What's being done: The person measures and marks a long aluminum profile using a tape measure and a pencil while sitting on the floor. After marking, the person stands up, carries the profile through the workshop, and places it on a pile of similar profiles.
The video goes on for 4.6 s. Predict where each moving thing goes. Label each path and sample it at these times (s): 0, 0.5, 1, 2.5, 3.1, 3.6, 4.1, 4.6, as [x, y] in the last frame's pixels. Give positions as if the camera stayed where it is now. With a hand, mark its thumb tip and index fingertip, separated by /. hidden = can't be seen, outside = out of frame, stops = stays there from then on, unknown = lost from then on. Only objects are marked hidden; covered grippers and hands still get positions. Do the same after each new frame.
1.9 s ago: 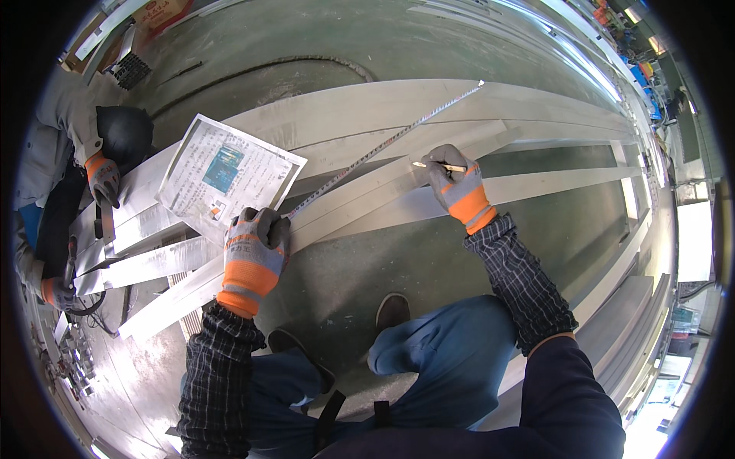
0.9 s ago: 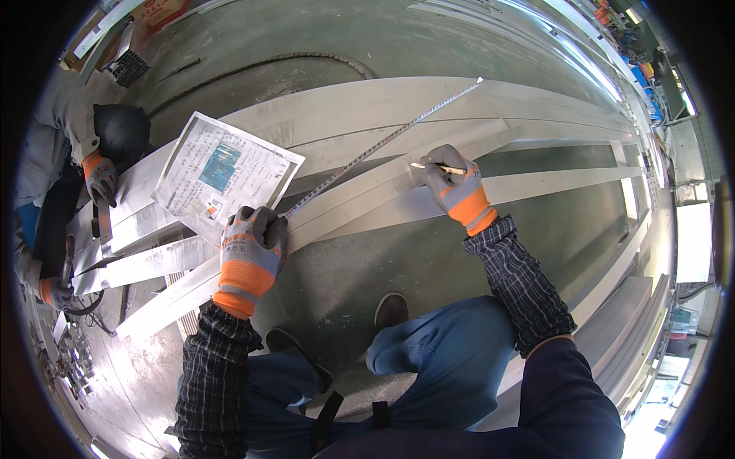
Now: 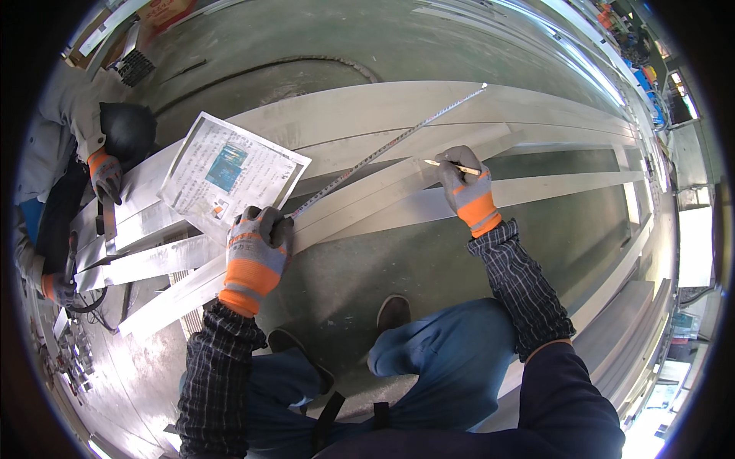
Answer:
red tape measure: [278, 225] [277, 225] [279, 225] [258, 354] [305, 355] [274, 374] [245, 398] [276, 362]
wooden pencil: [454, 166] [455, 169] [458, 170] [464, 165] [470, 231] [352, 277] [370, 272] [471, 167]
left hand: [285, 226]/[280, 224] [283, 226]/[278, 222] [285, 226]/[279, 223] [240, 312]/[242, 309] [289, 313]/[291, 306] [254, 333]/[261, 321] [219, 360]/[230, 354] [262, 315]/[267, 314]
right hand: [443, 165]/[443, 162] [444, 166]/[443, 164] [448, 167]/[446, 165] [450, 164]/[449, 161] [439, 218]/[428, 198] [327, 275]/[317, 259] [338, 271]/[329, 257] [449, 167]/[445, 165]

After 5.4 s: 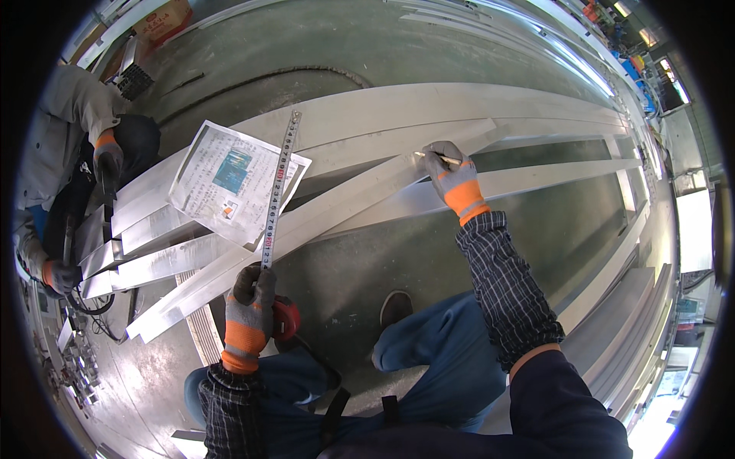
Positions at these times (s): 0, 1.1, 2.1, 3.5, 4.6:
red tape measure: [284, 318] [277, 336] [304, 290] [340, 213] [340, 205]
wooden pencil: [440, 157] [442, 154] [300, 246] [340, 175] [339, 171]
left hand: [267, 274]/[272, 276] [260, 291]/[266, 289] [155, 342]/[171, 333] [241, 243]/[229, 230] [288, 287]/[286, 276]
right hand: [427, 156]/[427, 153] [430, 150]/[429, 147] [309, 275]/[302, 266] [337, 211]/[344, 189] [334, 209]/[338, 190]

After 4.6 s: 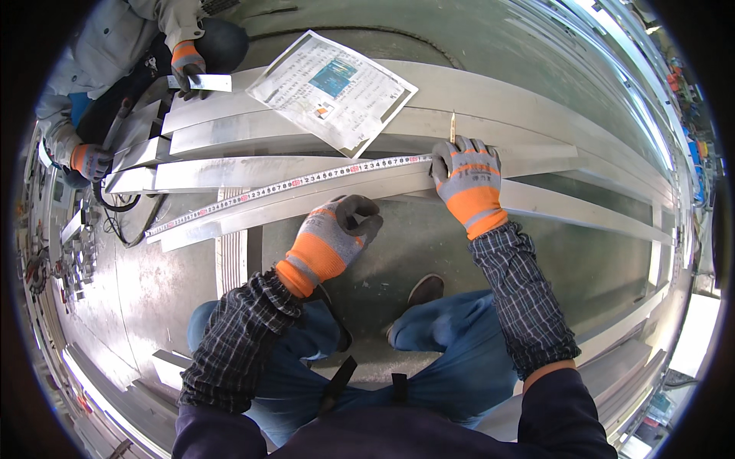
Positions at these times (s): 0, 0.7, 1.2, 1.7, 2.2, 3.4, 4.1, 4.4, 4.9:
red tape measure: [442, 162] [445, 171] [380, 251] [428, 204] [451, 198] [464, 161] stops
wooden pencil: [452, 130] [453, 132] [379, 207] [428, 163] [456, 157] [471, 129] stops
left hand: [375, 223]/[371, 212] [359, 227]/[361, 221] [339, 232]/[357, 215] [314, 204]/[338, 209] [333, 202]/[359, 209] [360, 191]/[364, 192] [364, 189]/[367, 190] [365, 194]/[368, 193] [386, 214]/[389, 208]
right hand: [435, 164]/[445, 148] [441, 166]/[448, 156] [374, 253]/[373, 233] [426, 197]/[427, 194] [450, 192]/[452, 185] [460, 161]/[471, 152] [460, 164]/[470, 149] stops

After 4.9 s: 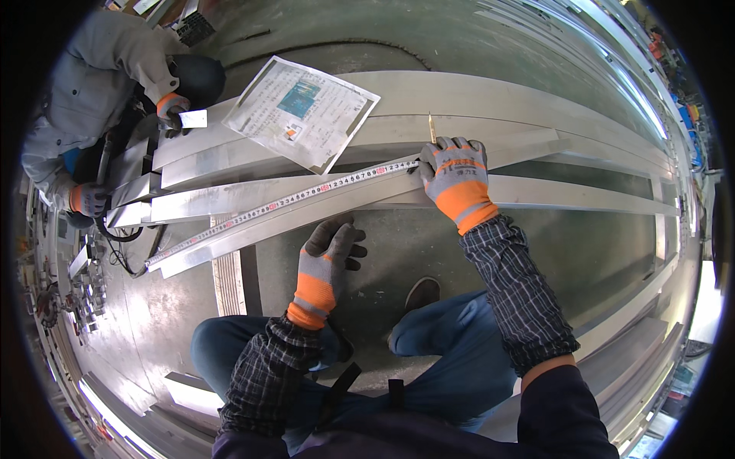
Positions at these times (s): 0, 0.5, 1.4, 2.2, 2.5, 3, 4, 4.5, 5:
red tape measure: [428, 164] [410, 195] [335, 247] [337, 247] [342, 249] [334, 256] [377, 279] [384, 278] [409, 261]
wooden pencil: [432, 130] [413, 157] [395, 174] [404, 174] [402, 174] [411, 166] hidden hidden hidden
printed paper sheet with blue picture: [301, 112] [301, 112] [301, 112] [301, 112] [301, 112] [301, 112] [301, 112] [301, 112] [298, 130]
left hand: [345, 229]/[352, 222] [334, 248]/[342, 234] [290, 223]/[309, 215] [295, 223]/[316, 219] [303, 225]/[325, 227] [296, 226]/[318, 230] [358, 218]/[371, 205] [294, 138]/[290, 147] [270, 207]/[267, 168]
right hand: [425, 174]/[433, 150] [402, 197]/[404, 186] [390, 183]/[386, 171] [401, 175]/[396, 171] [396, 178]/[395, 174] [405, 167]/[400, 162] [373, 266]/[364, 234] [382, 283]/[359, 267] [409, 258]/[383, 244]

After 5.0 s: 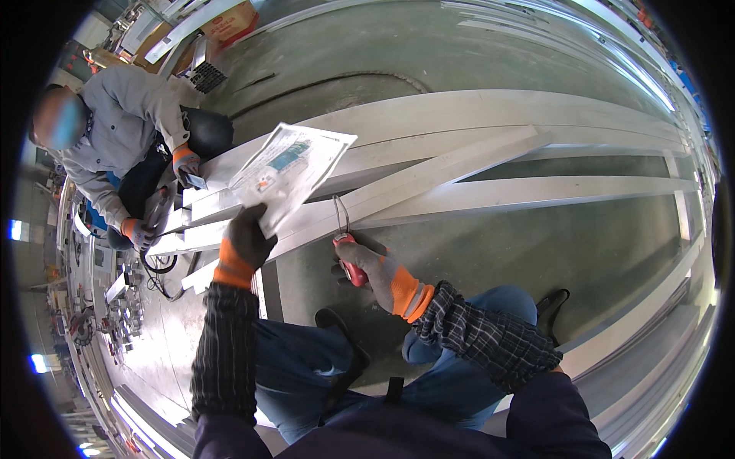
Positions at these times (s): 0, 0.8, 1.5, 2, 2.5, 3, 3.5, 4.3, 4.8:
red tape measure: [350, 260] [335, 263] hidden hidden hidden hidden hidden hidden hidden
printed paper sheet with blue picture: [289, 172] [325, 203] [255, 188] hidden hidden hidden [57, 339] [61, 346] [68, 357]
pair of long aluminum profiles: [354, 207] [357, 216] [349, 315] [253, 450] [121, 410] [85, 400] [107, 412] [100, 403] [101, 408]
left hand: [268, 231]/[261, 204] [295, 249]/[279, 212] [221, 332]/[219, 284] unknown
right hand: [342, 256]/[336, 250] [342, 232]/[325, 241] [233, 250]/[257, 246] unknown

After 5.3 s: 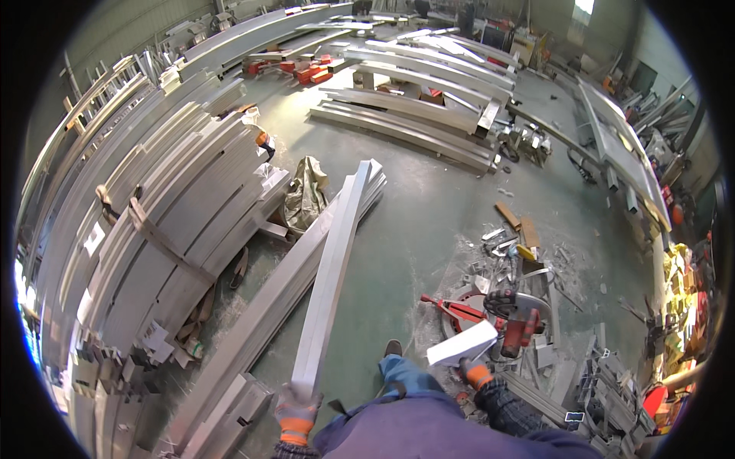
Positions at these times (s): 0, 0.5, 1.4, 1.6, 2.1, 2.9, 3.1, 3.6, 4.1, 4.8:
printed paper sheet with blue picture: [463, 344] [471, 215] [437, 93] [415, 74] [358, 56] [301, 40] [296, 36] [293, 28] [316, 20] [351, 16]
pair of long aluminum profiles: [322, 310] [341, 158] [363, 78] [355, 72] [318, 58] [278, 46] [277, 39] [291, 26] [319, 18] [353, 12]
left hand: [323, 395]/[291, 384] [341, 201]/[317, 201] [374, 88]/[360, 91] [368, 78]/[356, 84] [328, 60]/[317, 64] [282, 45]/[277, 50] [276, 40]/[273, 43] [281, 28]/[281, 31] [306, 20]/[307, 22] [344, 13]/[344, 14]
right hand: [457, 364]/[461, 368] [473, 233]/[479, 235] [440, 97]/[443, 101] [420, 76]/[421, 81] [363, 55]/[364, 60] [305, 39]/[305, 43] [299, 35]/[298, 38] [297, 27]/[297, 29] [319, 19]/[319, 21] [359, 17]/[358, 19]

